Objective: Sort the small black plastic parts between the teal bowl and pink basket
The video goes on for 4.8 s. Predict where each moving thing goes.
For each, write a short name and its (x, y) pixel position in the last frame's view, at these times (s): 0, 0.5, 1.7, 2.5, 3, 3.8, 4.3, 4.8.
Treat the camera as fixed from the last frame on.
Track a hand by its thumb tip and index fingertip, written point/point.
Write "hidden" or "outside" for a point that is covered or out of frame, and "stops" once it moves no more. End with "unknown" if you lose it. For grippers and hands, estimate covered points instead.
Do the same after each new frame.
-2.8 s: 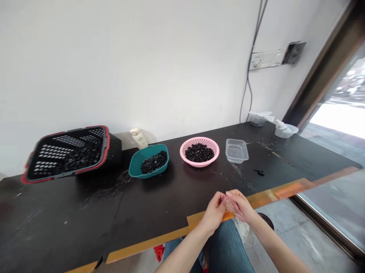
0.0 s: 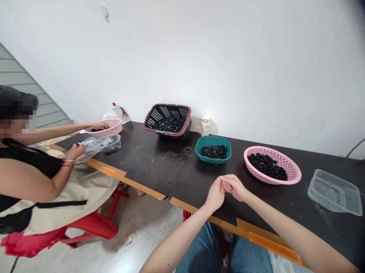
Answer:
pink perforated basket of black parts: (271, 165) (271, 165) (271, 165) (269, 167) (268, 179) (266, 188) (264, 187) (263, 184)
left hand: (223, 183)/(227, 186) (230, 186)/(233, 189) (235, 186)/(235, 187) (234, 186)/(220, 171) unknown
right hand: (221, 177)/(232, 189) (228, 180)/(238, 193) (263, 177)/(255, 184) (270, 190)/(271, 189) (286, 207)/(283, 208) (285, 214)/(283, 216) (294, 202)/(281, 215) (340, 202)/(332, 202)

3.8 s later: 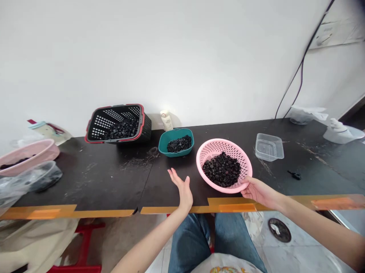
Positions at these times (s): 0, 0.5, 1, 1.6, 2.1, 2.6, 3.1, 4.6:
clear rectangular plastic container: (269, 147) (269, 147) (269, 147) (281, 145) (287, 148) stops
right hand: (240, 182)/(239, 184) (244, 169)/(238, 183) (273, 156)/(268, 158) (298, 151)/(296, 152) unknown

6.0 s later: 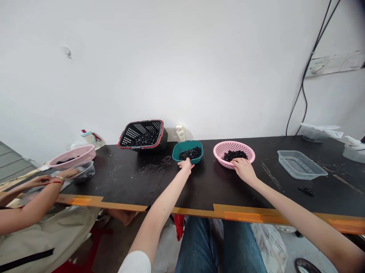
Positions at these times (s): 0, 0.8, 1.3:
pink perforated basket of black parts: (234, 154) (243, 150) (245, 150)
teal bowl of black parts: (188, 152) (206, 151) hidden
left hand: (189, 157)/(183, 160) (208, 157)/(199, 160) unknown
right hand: (235, 165)/(231, 164) (247, 160)/(242, 158) (244, 168)/(245, 158)

